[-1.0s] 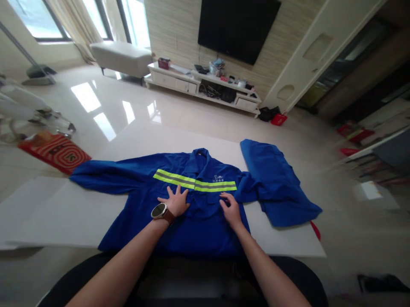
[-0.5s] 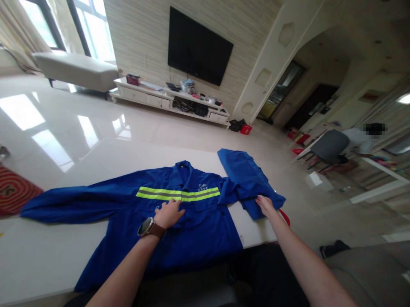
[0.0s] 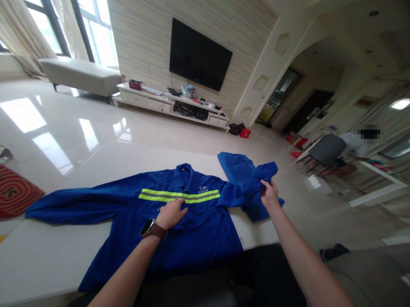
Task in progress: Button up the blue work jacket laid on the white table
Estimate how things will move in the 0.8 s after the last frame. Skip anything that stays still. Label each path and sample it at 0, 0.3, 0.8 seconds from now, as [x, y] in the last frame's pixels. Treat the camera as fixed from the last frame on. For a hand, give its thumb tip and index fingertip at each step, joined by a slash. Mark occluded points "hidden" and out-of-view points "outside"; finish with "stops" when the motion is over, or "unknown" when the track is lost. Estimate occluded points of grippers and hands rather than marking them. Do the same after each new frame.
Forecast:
left hand: [189, 208]/[188, 205] [199, 195]/[204, 201] [202, 218]/[205, 204]
right hand: [259, 182]/[261, 179] [224, 221]/[220, 207] [202, 249]/[201, 220]

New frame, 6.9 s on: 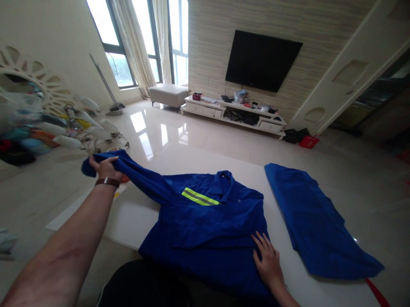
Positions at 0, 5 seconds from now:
right hand: [256, 250]/[252, 235] [354, 265]/[356, 265]

